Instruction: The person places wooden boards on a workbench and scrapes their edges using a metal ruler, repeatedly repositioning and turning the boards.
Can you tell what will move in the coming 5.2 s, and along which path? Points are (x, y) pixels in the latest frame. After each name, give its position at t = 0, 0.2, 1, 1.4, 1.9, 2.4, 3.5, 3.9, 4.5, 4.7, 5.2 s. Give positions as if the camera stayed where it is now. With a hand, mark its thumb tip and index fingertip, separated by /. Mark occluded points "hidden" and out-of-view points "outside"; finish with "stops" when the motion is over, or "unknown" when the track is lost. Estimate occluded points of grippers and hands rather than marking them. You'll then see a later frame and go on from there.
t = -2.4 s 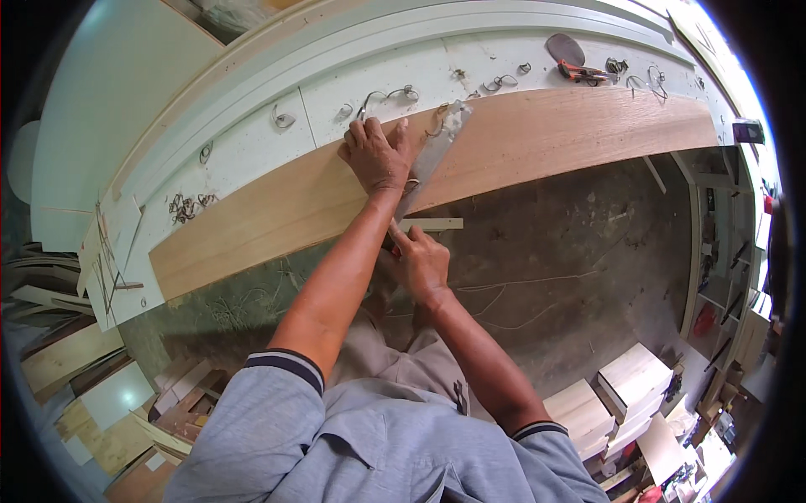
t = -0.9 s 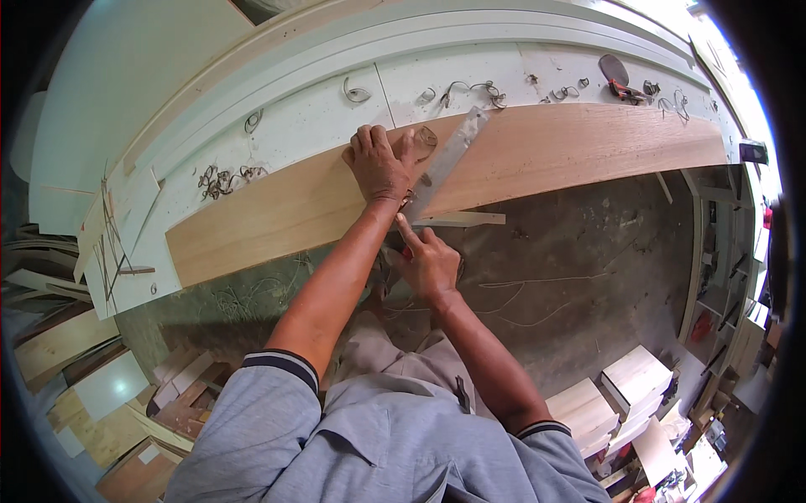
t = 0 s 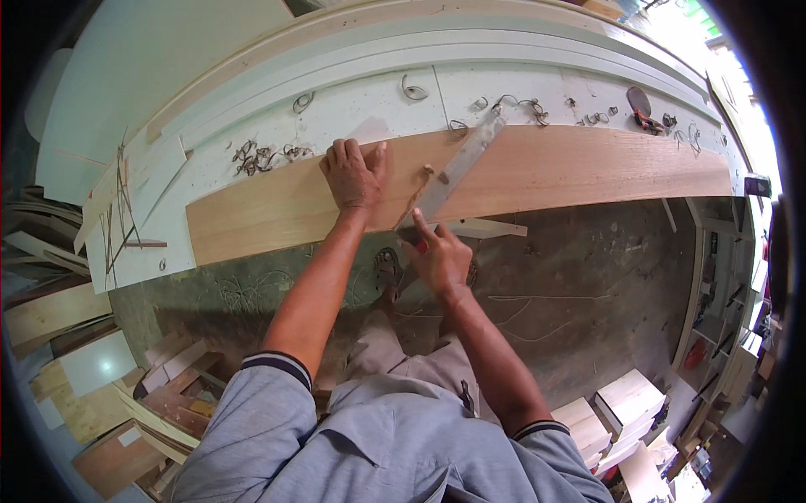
long wooden board: (485, 172) (473, 172) (471, 174) (468, 172) (468, 176) (471, 179) (464, 177) (447, 177) (446, 177) (444, 176) (451, 178)
metal square ruler with red handle: (447, 180) (440, 207) (411, 195) (402, 188) (388, 199) (366, 202) (325, 205) (316, 231) (290, 234) (286, 232) (270, 228)
left hand: (380, 144)/(354, 148) (378, 148)/(352, 152) (381, 144)/(354, 150) (374, 147)/(346, 146) (300, 161)/(283, 169) (301, 159)/(284, 166) (290, 166)/(274, 166) (223, 189)/(214, 196) stops
right hand: (406, 252)/(415, 215) (401, 266)/(408, 231) (371, 268)/(377, 231) (359, 260)/(366, 224) (350, 269)/(355, 235) (328, 270)/(331, 236) (295, 270)/(296, 237) (288, 281)/(291, 251) (268, 281)/(266, 252) (264, 288)/(264, 259) (249, 284)/(248, 257)

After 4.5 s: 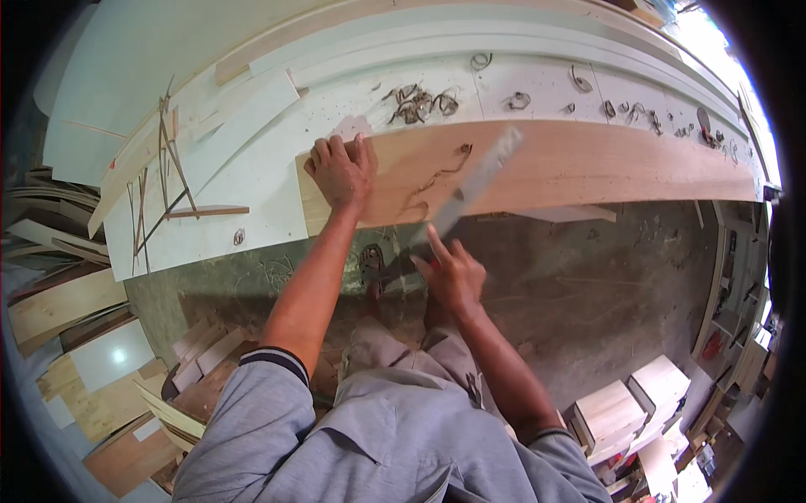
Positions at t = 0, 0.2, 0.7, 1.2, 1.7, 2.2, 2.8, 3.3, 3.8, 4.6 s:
long wooden board: (598, 163) (594, 162) (592, 165) (592, 168) (573, 160) (567, 164) (565, 166) (601, 170) (606, 117) (606, 117)
metal square ruler with red handle: (462, 196) (456, 194) (434, 187) (421, 189) (402, 212) (383, 202) (369, 203) (414, 237) (550, 347) (559, 360)
left hand: (363, 135)/(344, 143) (365, 133)/(345, 142) (366, 131)/(347, 140) (352, 150)/(331, 153) (336, 147)/(317, 153) (339, 148)/(320, 153) (338, 146)/(319, 151) (338, 144)/(319, 149) (345, 241)/(332, 214) (313, 230)/(310, 219)
right hand: (419, 251)/(430, 215) (413, 259)/(423, 223) (388, 255)/(397, 221) (377, 256)/(385, 220) (361, 268)/(368, 233) (344, 265)/(348, 234) (333, 266)/(336, 233) (364, 287)/(375, 258) (500, 353)/(526, 344) (533, 347)/(548, 347)

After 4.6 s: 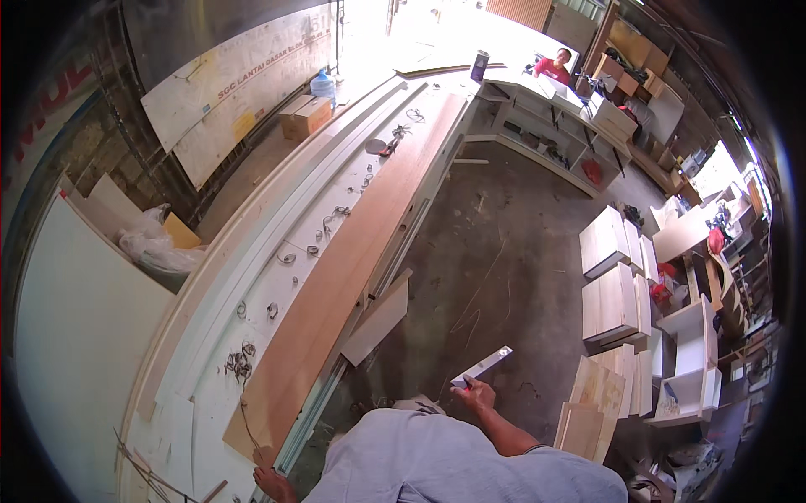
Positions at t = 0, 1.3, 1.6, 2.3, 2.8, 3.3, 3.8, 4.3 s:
metal square ruler with red handle: (479, 368) (534, 276) (542, 300) (550, 254) (536, 142) (485, 93) (453, 81) (445, 79)
left hand: (273, 469)/(265, 465) (392, 326)/(386, 324) (426, 242)/(417, 244) (464, 140)/(460, 143) (464, 111)/(460, 113) (458, 109)/(457, 109) (460, 113)/(458, 113) (469, 145)/(472, 153)
right hand: (451, 387)/(465, 373) (513, 277)/(522, 279) (518, 292)/(525, 297) (527, 240)/(528, 247) (530, 141)/(532, 145) (492, 104)/(487, 99) (467, 93)/(459, 87) (455, 89)/(449, 83)

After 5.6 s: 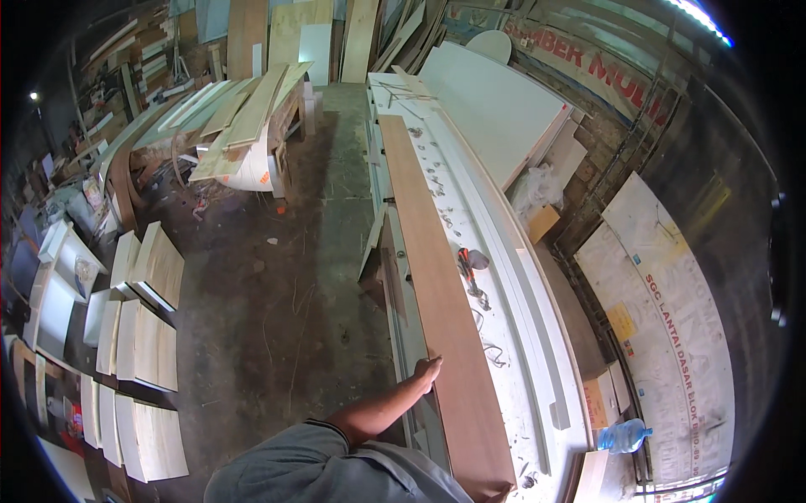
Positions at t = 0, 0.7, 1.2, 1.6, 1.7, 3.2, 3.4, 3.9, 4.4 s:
long wooden board: (438, 283) (421, 255) (349, 187) (311, 151) (311, 147) hidden hidden hidden hidden
left hand: (440, 349)/(436, 358) (389, 325)/(387, 341) (316, 217)/(316, 228) (296, 174)/(296, 185) (293, 160)/(295, 169) (300, 224)/(294, 220) (303, 263)/(300, 260) (348, 343)/(342, 338) (509, 411)/(498, 411)
right hand: (512, 474)/(505, 472) (443, 379)/(442, 378) (364, 266)/(369, 272) (346, 213)/(350, 221) (337, 199)/(342, 208) (205, 355)/(207, 361) (219, 362)/(220, 365) (289, 423)/(285, 421) (293, 454)/(289, 450)

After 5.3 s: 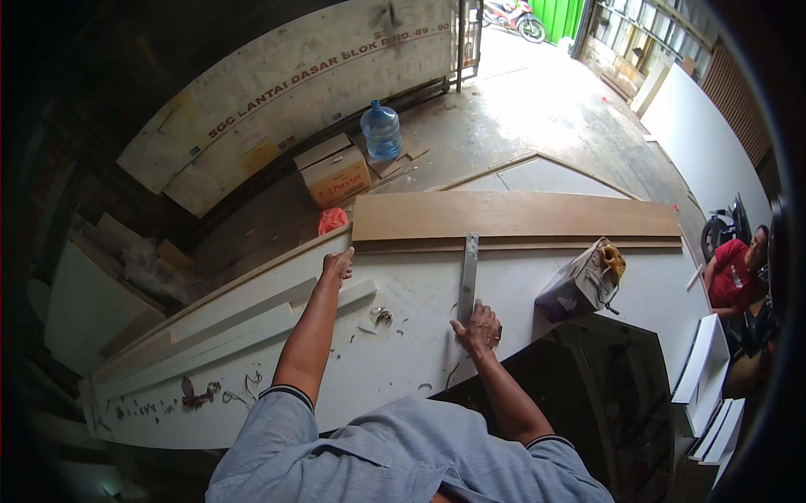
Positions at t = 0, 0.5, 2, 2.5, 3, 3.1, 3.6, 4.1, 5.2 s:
metal square ruler with red handle: (467, 287) (484, 302) (464, 331) stops
shorter wooden board: (516, 215) (533, 224) (426, 259) (321, 405) (274, 456) (270, 458) (250, 470) (206, 456) (191, 434)
left hand: (351, 244)/(352, 254) (370, 229)/(365, 234) (225, 354)/(227, 348) (190, 463)/(199, 457) (195, 496)/(202, 479) (203, 495)/(213, 481) (198, 484)/(200, 478) (163, 445)/(171, 442) (158, 434)/(166, 436)
right hand: (456, 320)/(478, 299) (463, 327)/(481, 327) (527, 260)/(508, 251) (519, 336)/(516, 324) (384, 460)/(378, 449) (372, 473)/(366, 464) outside/(365, 501) (295, 478)/(297, 473) (245, 423)/(259, 425)

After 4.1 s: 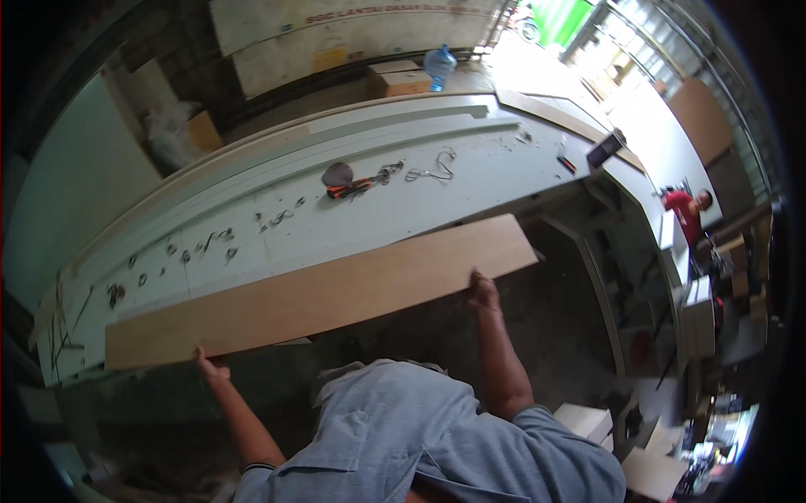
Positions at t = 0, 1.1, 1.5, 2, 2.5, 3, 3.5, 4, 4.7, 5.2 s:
metal square ruler with red handle: (563, 153) (563, 153) (563, 153) (563, 153) (543, 152) (541, 141) (486, 170) (511, 205) (424, 223) (423, 220)
shorter wooden board: (321, 297) (285, 277) (313, 256) (352, 231) (352, 231) (352, 231) (352, 231) (352, 231) (385, 225) (396, 219)
left hand: (194, 340)/(204, 335) (172, 337)/(182, 342) (194, 321)/(205, 321) (266, 335)/(268, 357) (256, 278)/(254, 296) (309, 184)/(299, 192) (312, 169)/(307, 177) (328, 171)/(328, 183) (428, 188)/(413, 182) (428, 188)/(415, 182)
right hand: (473, 263)/(470, 261) (377, 241)/(383, 249) (388, 271)/(395, 278) (555, 183)/(558, 180) (545, 175)/(545, 171) (545, 164)/(544, 160) (489, 225)/(487, 216) (515, 276)/(508, 268) (421, 254)/(415, 258) (414, 240)/(409, 246)

